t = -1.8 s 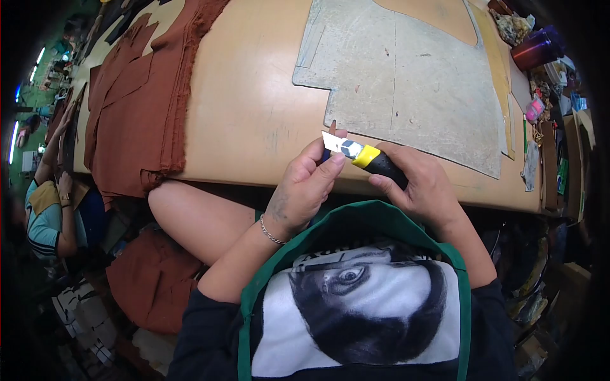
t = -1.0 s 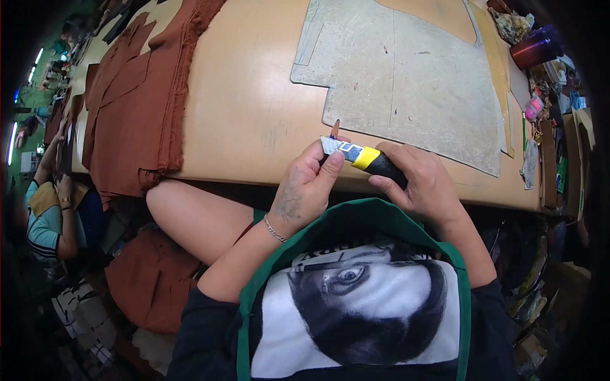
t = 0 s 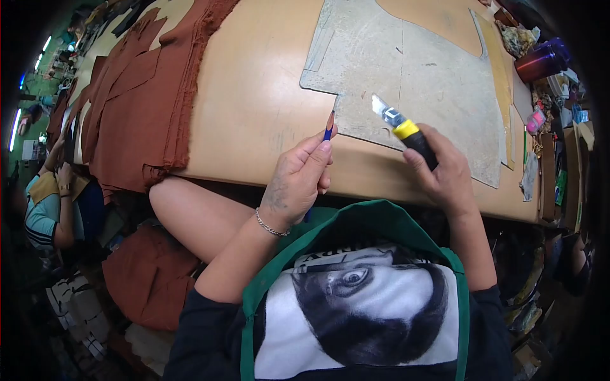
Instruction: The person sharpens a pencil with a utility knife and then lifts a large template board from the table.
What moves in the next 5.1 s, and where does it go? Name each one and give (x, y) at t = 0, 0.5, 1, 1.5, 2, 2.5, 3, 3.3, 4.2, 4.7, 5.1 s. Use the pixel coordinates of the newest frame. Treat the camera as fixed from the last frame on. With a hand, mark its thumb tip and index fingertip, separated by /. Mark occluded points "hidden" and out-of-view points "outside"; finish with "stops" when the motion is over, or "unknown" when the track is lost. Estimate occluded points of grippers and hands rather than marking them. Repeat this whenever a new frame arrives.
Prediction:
blue pencil: (325, 143) (322, 151) (322, 157) (328, 179) (316, 155) (323, 163) (310, 156) (311, 158) (307, 162) (305, 157) (311, 156)
yellow and black utility knife: (412, 138) (374, 164) (374, 166) (467, 102) (373, 162) (402, 117) (362, 163) (362, 164) (362, 165) (416, 103) (372, 163)
left hand: (328, 144)/(338, 134) (327, 151)/(336, 132) (337, 153)/(342, 143) (340, 163)/(343, 165) (337, 152)/(338, 133) (332, 153)/(339, 151) (322, 153)/(328, 138) (324, 152)/(333, 145) (321, 155)/(327, 143) (311, 159)/(318, 146) (310, 161)/(319, 145)
right hand: (408, 152)/(421, 127) (372, 183)/(384, 151) (370, 184)/(382, 154) (441, 118)/(452, 103) (372, 179)/(382, 148) (398, 141)/(409, 123) (362, 181)/(371, 153) (362, 182)/(370, 155) (362, 185)/(373, 154) (410, 119)/(425, 95) (371, 180)/(381, 149)

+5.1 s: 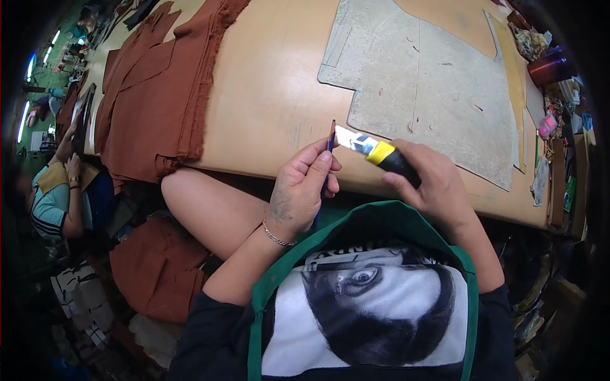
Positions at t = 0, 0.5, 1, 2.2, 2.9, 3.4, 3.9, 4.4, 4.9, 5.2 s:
blue pencil: (329, 150) (324, 161) (318, 165) (310, 157) (317, 160) (318, 154) (313, 151) (314, 156) (316, 165) (308, 148)
yellow and black utility knife: (390, 159) (378, 168) (498, 82) (460, 86) (369, 162) (371, 152) (400, 124) (366, 158) (408, 97) (406, 111)
left hand: (328, 155)/(337, 140) (337, 159)/(342, 143) (329, 166)/(335, 162) (320, 158)/(328, 154) (330, 155)/(329, 135) (330, 145)/(336, 143) (323, 146)/(328, 141) (326, 151)/(332, 143) (324, 154)/(331, 164) (312, 148)/(320, 141)
right hand: (388, 177)/(399, 146) (377, 189)/(388, 157) (479, 88)/(485, 79) (449, 93)/(459, 93) (363, 178)/(379, 155) (367, 167)/(384, 146) (394, 134)/(409, 120) (360, 174)/(375, 153) (394, 120)/(410, 111) (401, 121)/(414, 111)

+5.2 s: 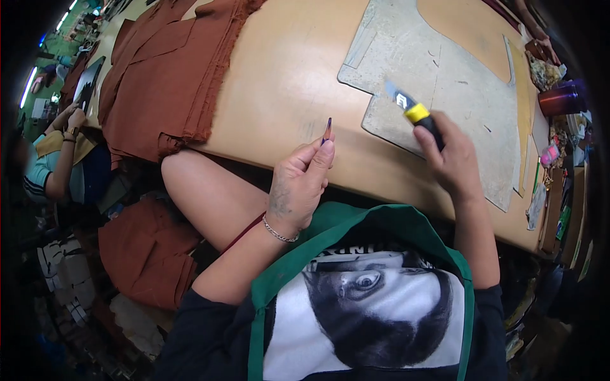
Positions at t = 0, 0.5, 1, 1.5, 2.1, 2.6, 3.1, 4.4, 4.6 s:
blue pencil: (323, 145) (316, 147) (313, 163) (318, 177) (322, 159) (325, 162) (325, 155) (320, 170) (328, 163)
yellow and black utility knife: (423, 122) (384, 163) (404, 154) (374, 171) (374, 170) (376, 173) (378, 168) (371, 176) (386, 155)
left hand: (329, 145)/(335, 139) (318, 148)/(324, 129) (314, 154)/(314, 123) (319, 154)/(327, 126) (331, 156)/(333, 131) (337, 160)/(338, 136) (334, 154)/(339, 140) (338, 167)/(337, 144) (340, 167)/(344, 157)
right hand: (418, 131)/(429, 123) (379, 176)/(394, 158) (394, 163)/(408, 161) (368, 189)/(387, 168) (368, 186)/(387, 166) (371, 189)/(389, 170) (370, 184)/(391, 166) (366, 193)/(385, 173) (385, 164)/(403, 152)

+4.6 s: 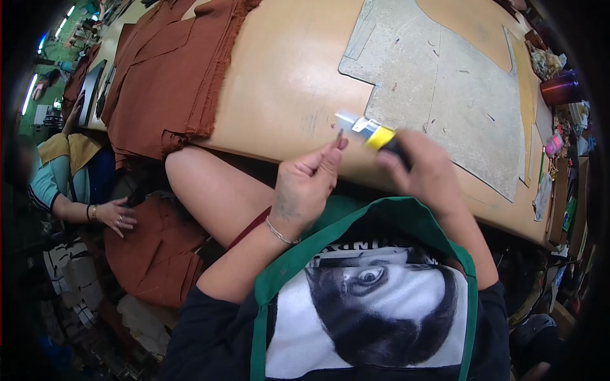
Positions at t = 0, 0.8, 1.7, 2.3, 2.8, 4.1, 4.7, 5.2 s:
blue pencil: (331, 152) (329, 162) (323, 156) (323, 160) (328, 159) (330, 162) (328, 179) (338, 169)
yellow and black utility knife: (389, 143) (384, 167) (409, 141) (380, 166) (385, 158) (381, 165) (388, 166) (384, 170)
left hand: (343, 156)/(347, 146) (348, 157)/(348, 137) (332, 160)/(335, 136) (332, 165)/(334, 132) (335, 167)/(338, 137) (335, 166)/(345, 141) (332, 159)/(343, 133) (341, 165)/(351, 151)
right hand: (388, 152)/(406, 141) (379, 186)/(396, 165) (405, 152)/(414, 133) (375, 184)/(392, 163) (385, 166)/(400, 148) (379, 174)/(397, 157) (383, 183)/(401, 164) (380, 185)/(399, 168)

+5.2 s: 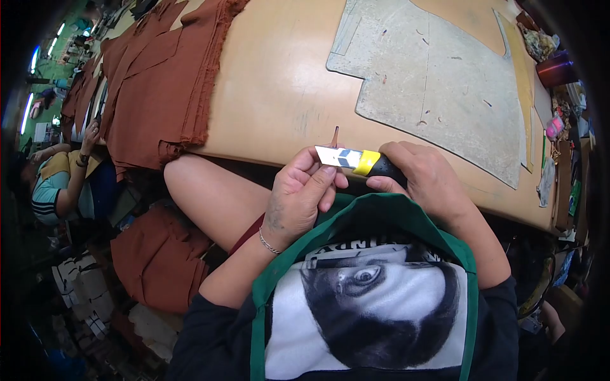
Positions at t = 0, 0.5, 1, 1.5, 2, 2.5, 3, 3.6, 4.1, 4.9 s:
blue pencil: (329, 168) (319, 157) (324, 167) (323, 159) (323, 179) (325, 167) (318, 177) (322, 170) (322, 178) (326, 176)
yellow and black utility knife: (376, 166) (396, 143) (371, 164) (436, 116) (377, 167) (385, 143) (375, 163) (438, 94) (376, 163) (379, 160)
left hand: (331, 163)/(342, 149) (321, 158)/(330, 138) (327, 162)/(336, 148) (324, 162)/(331, 138) (321, 160)/(333, 135) (325, 168)/(335, 140) (317, 159)/(328, 134) (322, 174)/(334, 145) (320, 161)/(333, 130) (325, 162)/(336, 131)
right hand: (373, 182)/(393, 163) (390, 157)/(405, 137) (366, 183)/(386, 160) (428, 128)/(438, 118) (373, 186)/(393, 164) (390, 150)/(408, 137) (371, 181)/(389, 159) (423, 108)/(435, 104) (373, 181)/(392, 160) (377, 179)/(395, 158)

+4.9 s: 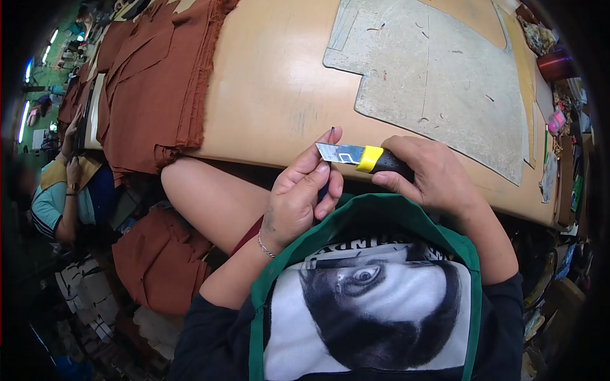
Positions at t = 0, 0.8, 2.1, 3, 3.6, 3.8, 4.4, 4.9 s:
blue pencil: (325, 179) (323, 175) (319, 171) (303, 144) (300, 152) (295, 156) (282, 148) (279, 158)
yellow and black utility knife: (379, 161) (383, 158) (432, 130) (555, 172) (527, 136) (499, 136) (451, 180) (442, 184)
left hand: (324, 164)/(334, 131) (320, 166)/(329, 133) (315, 159)/(317, 120) (295, 132)/(307, 106) (293, 121)/(302, 97) (287, 123)/(296, 101) (273, 124)/(283, 99) (267, 133)/(279, 106)
right hand: (377, 181)/(396, 158) (380, 176)/(398, 152) (423, 141)/(433, 133) (549, 176)/(556, 175) (548, 114)/(526, 116) (513, 106)/(491, 118) (456, 154)/(434, 158) (456, 163)/(430, 162)

